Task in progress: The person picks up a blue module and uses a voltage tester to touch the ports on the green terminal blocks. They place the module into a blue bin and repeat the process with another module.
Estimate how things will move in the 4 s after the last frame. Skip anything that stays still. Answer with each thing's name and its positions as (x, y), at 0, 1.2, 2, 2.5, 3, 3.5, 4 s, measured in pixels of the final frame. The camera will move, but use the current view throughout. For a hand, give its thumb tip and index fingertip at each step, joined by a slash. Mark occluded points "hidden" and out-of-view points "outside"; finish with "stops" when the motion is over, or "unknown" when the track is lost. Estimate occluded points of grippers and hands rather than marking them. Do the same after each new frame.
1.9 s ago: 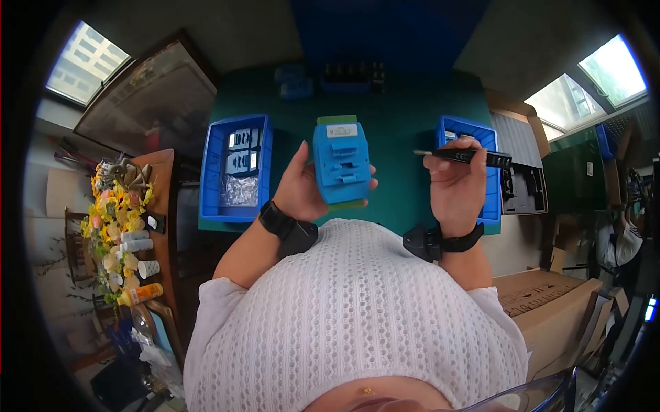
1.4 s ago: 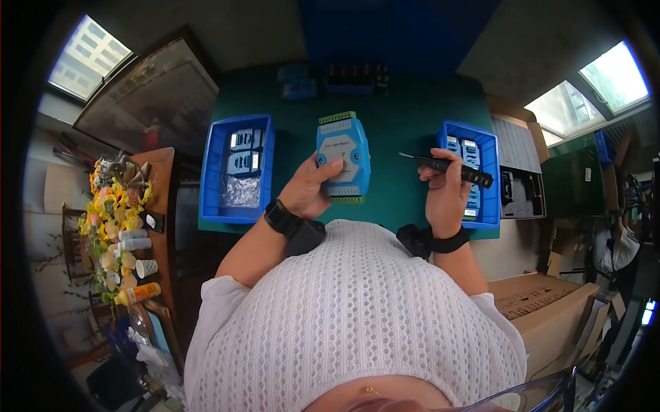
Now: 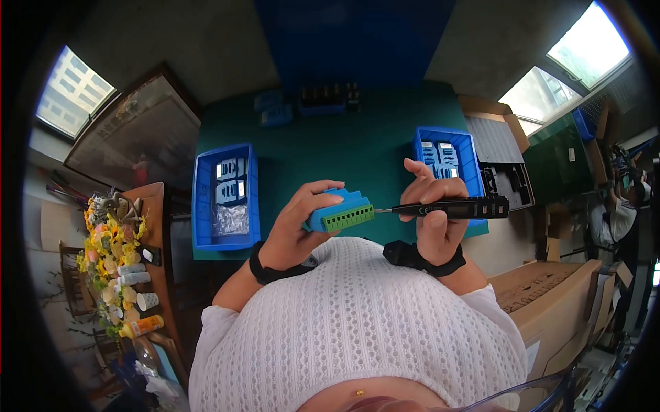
black voltage tester pen: (447, 208) (437, 217) (436, 226) (434, 229) (430, 227) (426, 227) (424, 230)
right hand: (430, 219)/(427, 197) (403, 229)/(408, 206) (401, 242)/(407, 214) (398, 247)/(403, 217) (395, 246)/(400, 216) (392, 248)/(397, 215) (388, 252)/(394, 219)

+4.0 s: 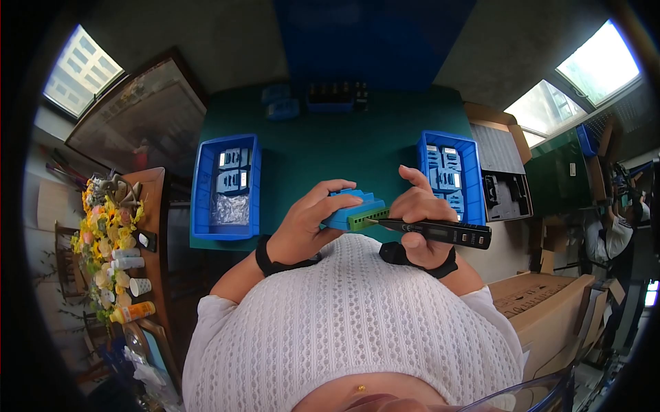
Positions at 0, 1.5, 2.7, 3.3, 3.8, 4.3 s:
black voltage tester pen: (433, 230) (437, 194) (428, 216) (432, 215) (433, 214) (427, 216)
left hand: (344, 230)/(361, 202) (330, 213)/(343, 175) (330, 234)/(342, 177) (331, 234)/(343, 181) (336, 232)/(347, 183) (338, 232)/(347, 183)
right hand: (398, 249)/(404, 217) (432, 199)/(422, 179) (397, 213)/(404, 200) (396, 214)/(405, 197) (394, 216)/(406, 196) (387, 217)/(405, 198)

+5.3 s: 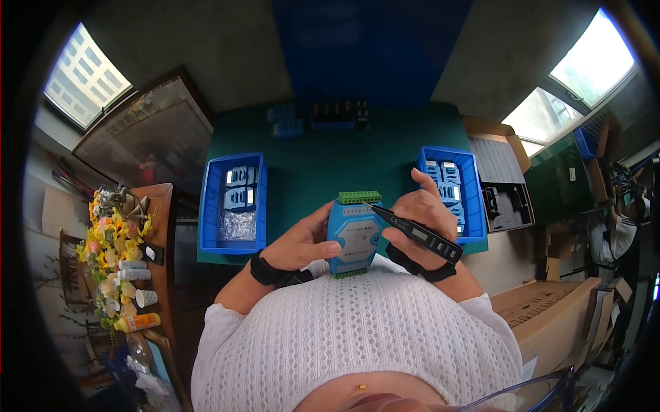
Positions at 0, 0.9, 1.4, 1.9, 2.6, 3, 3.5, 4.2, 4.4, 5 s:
blue module with green terminal blocks: hidden (355, 236) (356, 236) (357, 235) (329, 192) (316, 196) (317, 211) (306, 205) (298, 206) (286, 209)
black voltage tester pen: (415, 232) (413, 234) (411, 233) (407, 232) (410, 208) (408, 234) (399, 264) (360, 276) (345, 278) (320, 284)
right hand: (376, 234)/(398, 217) (380, 229)/(394, 218) (377, 228)/(390, 217) (373, 233)/(387, 217) (405, 208)/(393, 201) (394, 252)/(390, 228) (374, 287)/(379, 257) (329, 280)/(338, 262) (321, 276)/(324, 265) (303, 278)/(298, 269)

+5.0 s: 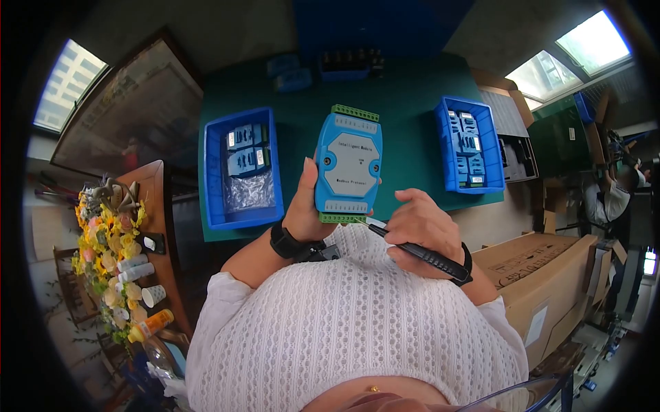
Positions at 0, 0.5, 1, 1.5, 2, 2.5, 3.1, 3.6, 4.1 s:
blue module with green terminal blocks: (349, 165) (348, 169) (350, 173) (353, 173) (356, 174) (360, 175) (360, 178) (340, 161) (341, 162)
black voltage tester pen: (417, 251) (415, 255) (413, 262) (410, 267) (410, 266) (414, 267) (410, 270) (443, 208) (431, 215)
left hand: (297, 157)/(360, 152) (290, 160)/(354, 152) (293, 167)/(355, 154) (294, 169)/(356, 153) (300, 170)/(361, 150) (311, 173)/(361, 148) (317, 181)/(356, 144) (304, 148)/(354, 147) (302, 151)/(359, 150)
right hand: (388, 247)/(390, 238) (381, 258)/(389, 243) (379, 267)/(389, 251) (379, 263)/(384, 256) (380, 260)/(384, 255) (383, 262)/(388, 256) (379, 264)/(384, 259) (426, 207)/(425, 187) (400, 214)/(409, 196)

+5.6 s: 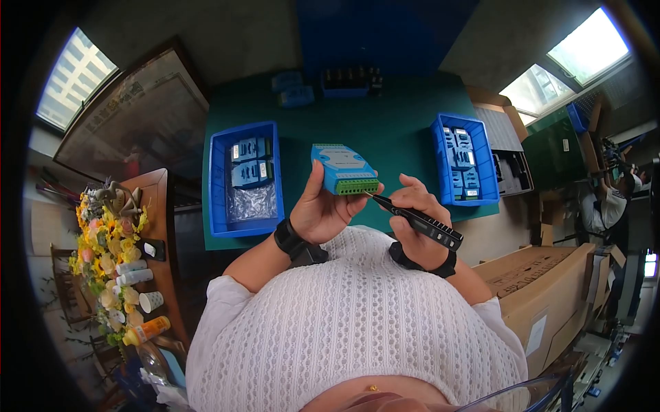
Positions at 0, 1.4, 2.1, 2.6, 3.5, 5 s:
blue module with green terminal blocks: (344, 168) (345, 172) (356, 170) (268, 157) (255, 198) (250, 198)
black voltage tester pen: (417, 218) (412, 232) (420, 230) (480, 204) (474, 211) (466, 152)
left hand: (312, 158)/(359, 159) (315, 165)/(358, 162) (331, 164)/(370, 159) (275, 163)/(259, 149) (243, 207)/(241, 184) (366, 203)/(355, 188)
right hand: (388, 220)/(394, 203) (382, 235)/(391, 216) (392, 235)/(400, 214) (475, 201)/(469, 188) (467, 206)/(465, 198) (466, 165)/(463, 148)

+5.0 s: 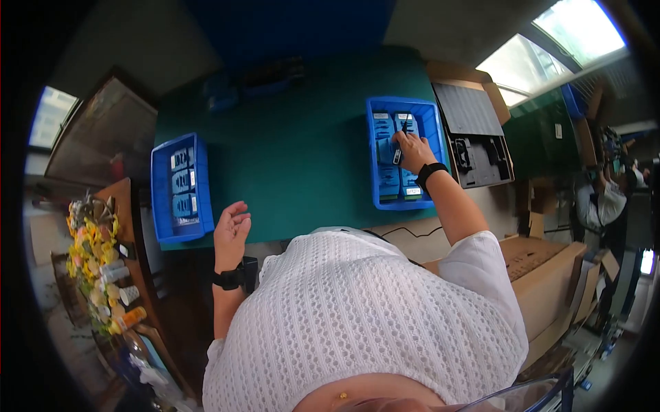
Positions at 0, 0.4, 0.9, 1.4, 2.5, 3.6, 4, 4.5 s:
black voltage tester pen: (401, 144) (400, 149) (395, 122) hidden (249, 190) (207, 282) (185, 267) (191, 272)
blue module with green terminal blocks: (395, 151) (395, 152) (373, 121) (226, 170) (194, 202) (166, 256) (167, 250) hidden
left hand: (248, 220)/(242, 203) (217, 216)/(217, 202) (158, 166)/(165, 155) (111, 186)/(122, 164) (176, 198)/(212, 176) (177, 268)/(178, 209) (178, 258)/(174, 201) unknown
right hand: (401, 160)/(396, 140) (402, 162)/(396, 140) (365, 128)/(390, 108) (243, 182)/(237, 129) (223, 196)/(236, 172) (212, 306)/(191, 236) (169, 269)/(176, 238) (173, 276)/(181, 245)

